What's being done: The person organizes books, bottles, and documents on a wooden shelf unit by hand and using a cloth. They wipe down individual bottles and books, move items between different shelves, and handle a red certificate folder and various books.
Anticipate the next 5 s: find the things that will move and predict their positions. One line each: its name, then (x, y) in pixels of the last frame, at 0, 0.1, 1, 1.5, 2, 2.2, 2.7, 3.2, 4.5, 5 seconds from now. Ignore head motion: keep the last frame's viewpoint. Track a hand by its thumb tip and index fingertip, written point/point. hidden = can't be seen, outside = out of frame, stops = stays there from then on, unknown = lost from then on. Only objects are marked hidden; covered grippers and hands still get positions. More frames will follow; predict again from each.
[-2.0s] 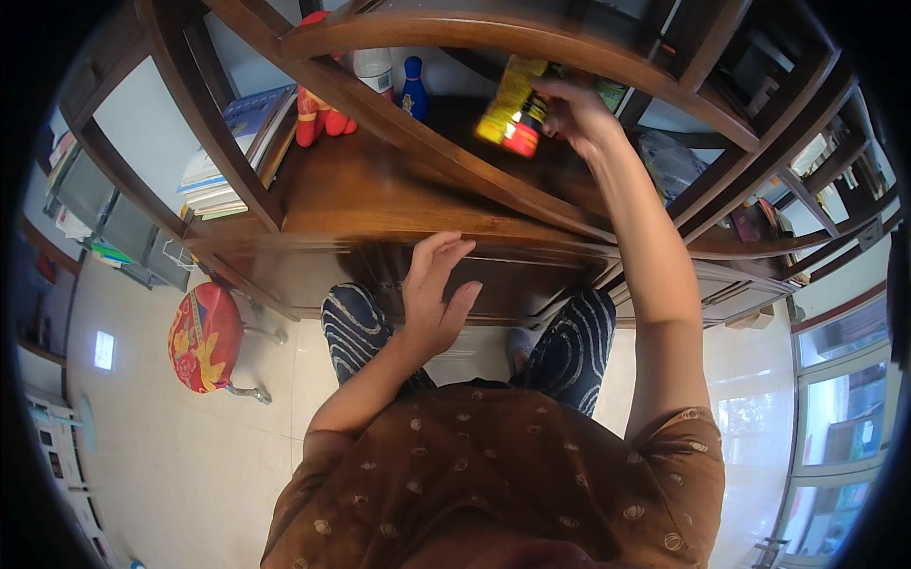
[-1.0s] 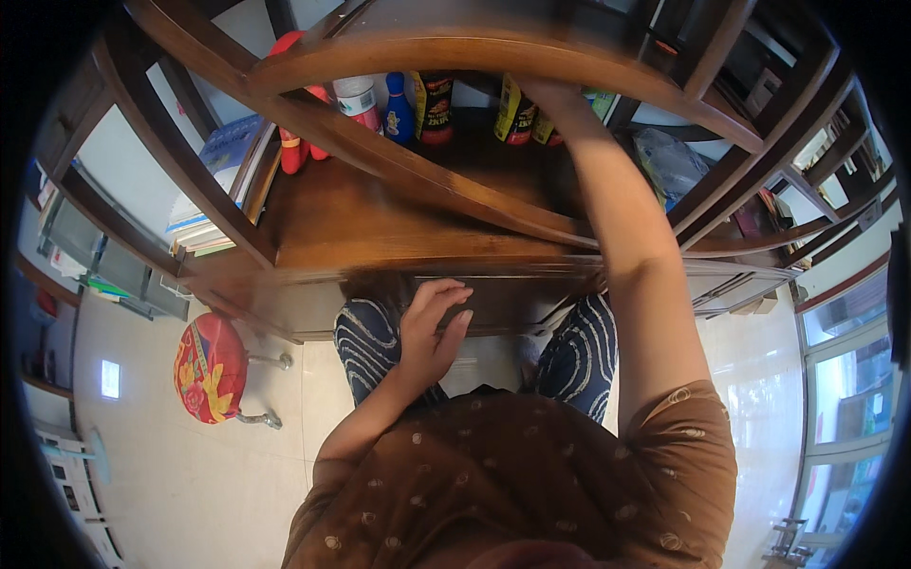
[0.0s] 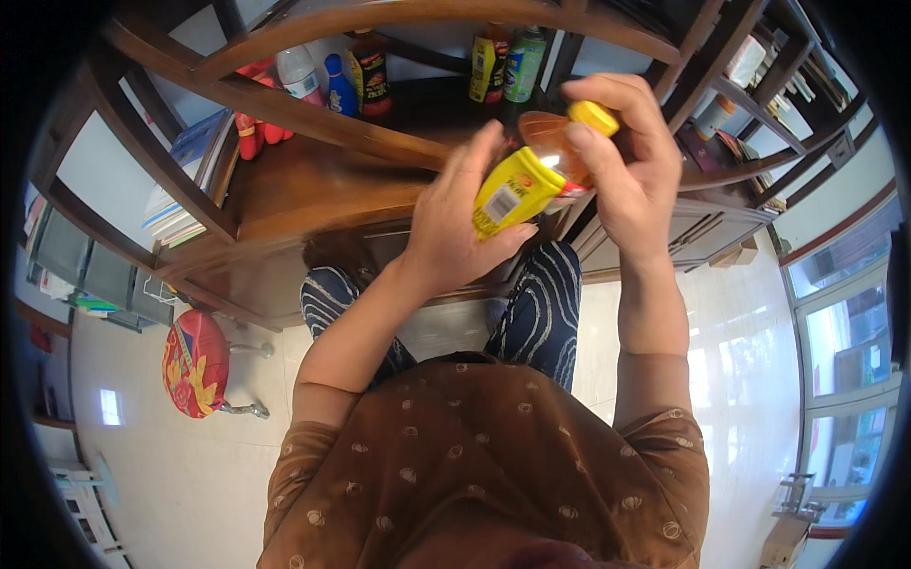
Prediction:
yellow and black labeled drink bottle: (534, 174) (521, 189) (444, 226) (459, 225) (496, 100) (468, 72) (389, 88) (424, 65) stops
white and pink tissue pack: (749, 60) (749, 60) (749, 60) (749, 60) (749, 60) (749, 60) (749, 60) (749, 60) (698, 172) (610, 162)
left hand: (520, 226)/(485, 132) (525, 235)/(498, 153) (399, 201)/(449, 184) (408, 204)/(439, 181) (430, 206)/(435, 216) (427, 217)/(431, 224) (395, 218)/(400, 227) (442, 217)/(445, 226) (604, 244)/(611, 215) (606, 207)/(573, 138)
right hand: (569, 125)/(573, 90) (549, 120)/(553, 81) (427, 276)/(442, 139) (450, 286)/(465, 206) (509, 91)/(483, 98) (452, 72)/(455, 65) (403, 84)/(412, 60) (465, 51)/(478, 40) (689, 211)/(743, 224) (629, 251)/(647, 231)

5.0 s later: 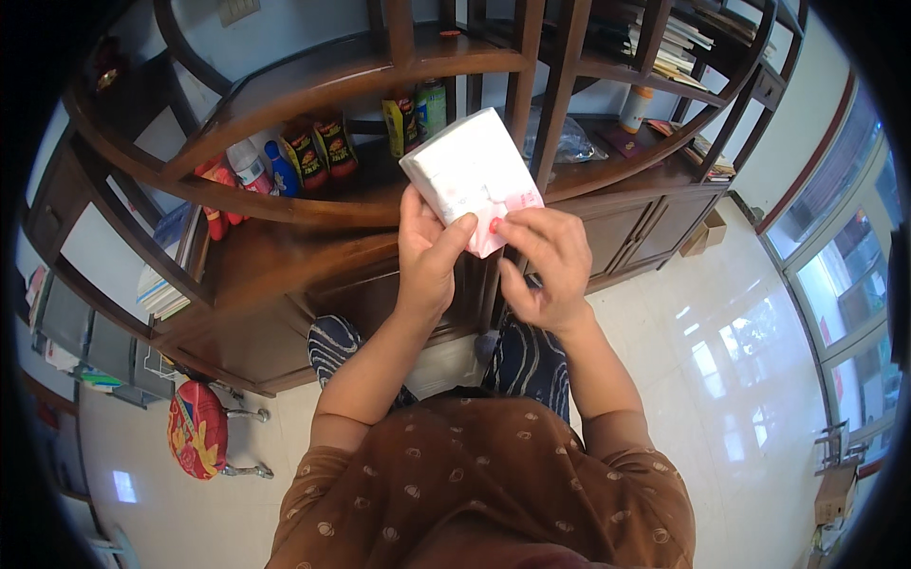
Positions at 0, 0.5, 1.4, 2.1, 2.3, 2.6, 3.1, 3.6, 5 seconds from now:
white and pink tissue pack: (473, 178) (416, 216) (393, 212) (389, 242) (390, 243) (390, 240) (399, 233) (442, 198) (605, 34)
white tissue sheets: hidden (448, 213) (440, 186) (471, 199) (483, 199) (518, 187) (467, 205) (596, 207) (629, 115)
left hand: (470, 217)/(440, 169) (427, 246)/(391, 209) (411, 243)/(366, 211) (369, 252)/(389, 226) (372, 252)/(385, 226) (372, 251)/(381, 222) (397, 247)/(395, 214) (403, 202)/(426, 181) (590, 56)/(617, 82)
right hand: (507, 250)/(508, 225) (473, 234)/(474, 227) (440, 217)/(449, 190) (513, 181)/(522, 179) (537, 178)/(547, 176) (574, 181)/(567, 170) (469, 223)/(480, 213) (646, 214)/(671, 185) (632, 56)/(631, 26)

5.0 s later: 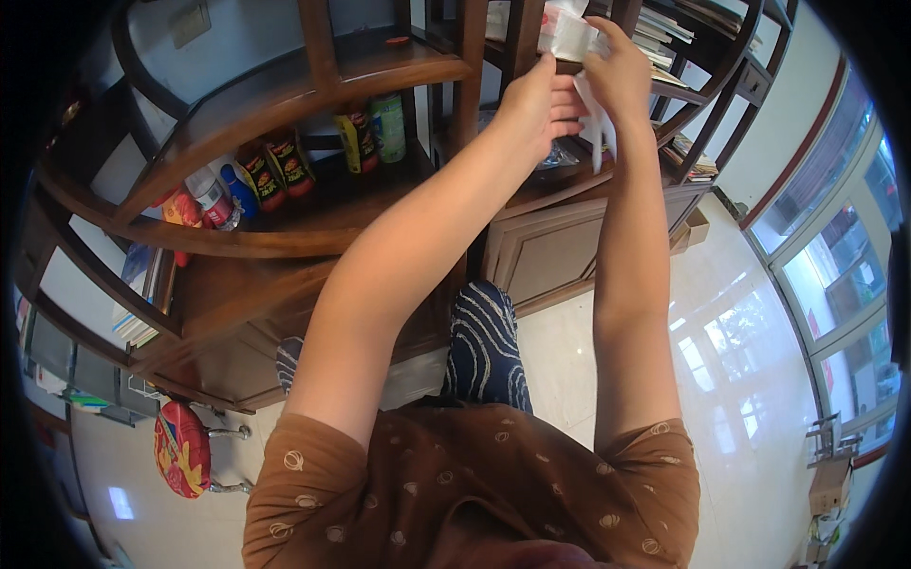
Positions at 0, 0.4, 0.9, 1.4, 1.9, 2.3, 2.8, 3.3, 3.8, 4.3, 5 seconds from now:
yellow and black labeled drink bottle: (357, 141) (357, 141) (357, 141) (357, 141) (357, 141) (357, 141) (357, 141) (357, 141) (358, 142) (360, 171) (347, 258)
white tissue sheets: (594, 121) (474, 255) (378, 284) (371, 284) (346, 294) (373, 305) (382, 313) (420, 240) (454, 254) (451, 192) (370, 185)
left hand: (546, 57)/(580, 84) (454, 260)/(456, 219) (360, 293)/(362, 274) (341, 292)/(353, 276) (312, 287)/(321, 271) (336, 295)/(349, 279) (360, 307)/(364, 287) (343, 158)/(337, 144) (363, 130)/(342, 119) (334, 145)/(344, 139) (310, 241)/(333, 214)
right hand: (596, 54)/(596, 20) (480, 234)/(467, 183) (420, 250)/(403, 237) (395, 297)/(390, 284) (416, 296)/(410, 285) (394, 273)/(391, 267) (397, 310)/(387, 291) (450, 233)/(442, 220) (480, 241)/(471, 227) (443, 232)/(439, 201) (355, 245)/(342, 208)

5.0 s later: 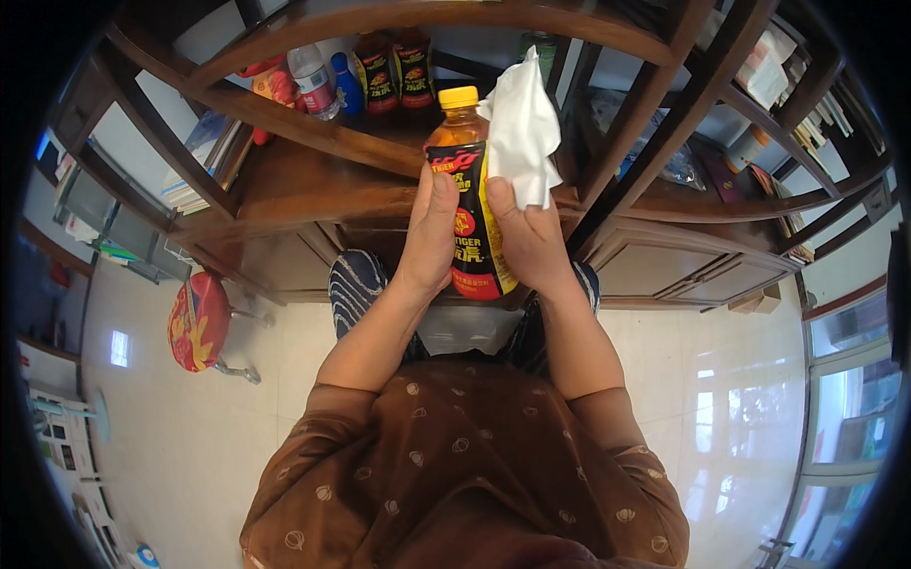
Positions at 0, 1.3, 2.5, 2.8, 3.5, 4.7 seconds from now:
yellow and black labeled drink bottle: (468, 199) (459, 141) (471, 82) (459, 70) stops
green spray can: (542, 54) (542, 54) (542, 54) (543, 77) (543, 108) (535, 148)
white tissue sheets: (521, 131) (518, 220) (560, 241) (572, 245) (601, 198) (547, 245)
left hand: (430, 165)/(461, 143) (427, 87)/(456, 84) (486, 50)/(479, 25) (550, 64)/(517, 31) (548, 102)/(528, 88) (550, 148)/(524, 106)
right hand: (481, 188)/(479, 142) (532, 259)/(517, 216) (577, 274)/(575, 236) (579, 278)/(577, 241) (579, 254)/(615, 196) (559, 225)/(547, 207)

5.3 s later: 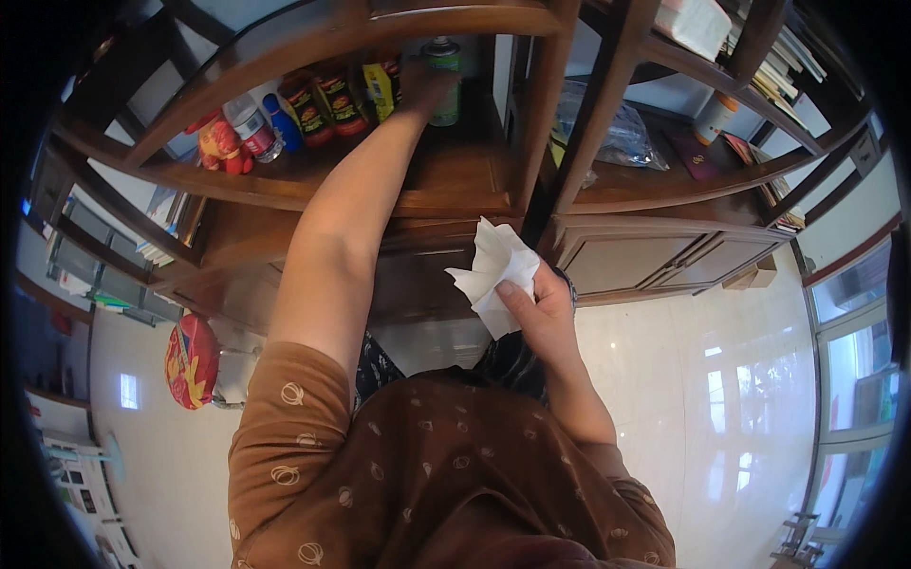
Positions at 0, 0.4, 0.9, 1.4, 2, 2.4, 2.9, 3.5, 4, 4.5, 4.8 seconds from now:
green spray can: (443, 85) (425, 82) stops
white tissue sheets: (495, 275) (491, 274) (483, 279) (489, 281) (491, 220) (312, 202) (190, 255) (362, 230) (545, 219) (678, 222) (693, 250)
left hand: (463, 76)/(448, 58) (449, 67)/(431, 52) (472, 115)/(463, 96) (459, 109)/(450, 107) (433, 159)/(423, 135) (354, 312)/(348, 302) (340, 338)/(336, 332) (347, 340)/(348, 335) (389, 346)/(390, 341) (498, 341)/(500, 330) (626, 262)/(632, 236)
right hand: (501, 283)/(498, 255) (501, 281)/(497, 258) (488, 290)/(484, 260) (494, 292)/(489, 263) (486, 252)/(491, 215) (339, 224)/(315, 188) (211, 257)/(194, 243) (385, 248)/(365, 223) (554, 243)/(557, 214) (688, 225)/(683, 207) (702, 259)/(694, 240)

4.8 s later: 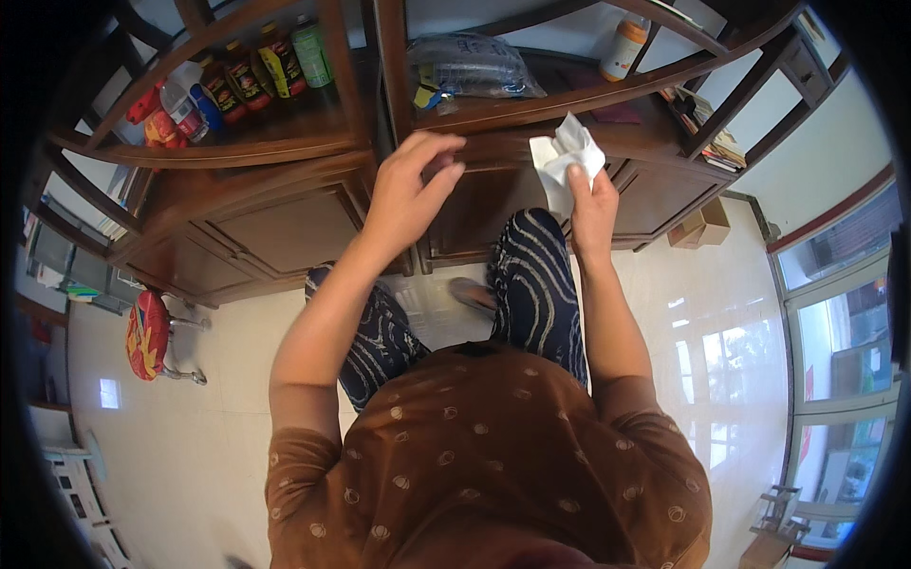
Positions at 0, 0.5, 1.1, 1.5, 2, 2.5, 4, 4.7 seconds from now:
white tissue sheets: (565, 162) (618, 190) (624, 135) (524, 90) (455, 67) (416, 108) (544, 136) (616, 145)
large clear plastic bottle: (470, 68) (476, 67) (498, 41) (424, 170) (364, 297) (388, 273) (458, 60) (511, 67)
left hand: (455, 168)/(459, 142) (465, 92)/(474, 43) (443, 42)/(446, 33) (377, 175)/(379, 151) (338, 275)/(353, 267) (365, 239)/(388, 230) (440, 58)/(439, 45) (616, 163)/(622, 154)
right hand: (574, 169)/(567, 153) (623, 196)/(615, 184) (624, 141)/(619, 130) (532, 102)/(526, 88) (460, 78)/(451, 70) (437, 119)/(418, 114) (557, 157)/(547, 137) (622, 169)/(619, 152)

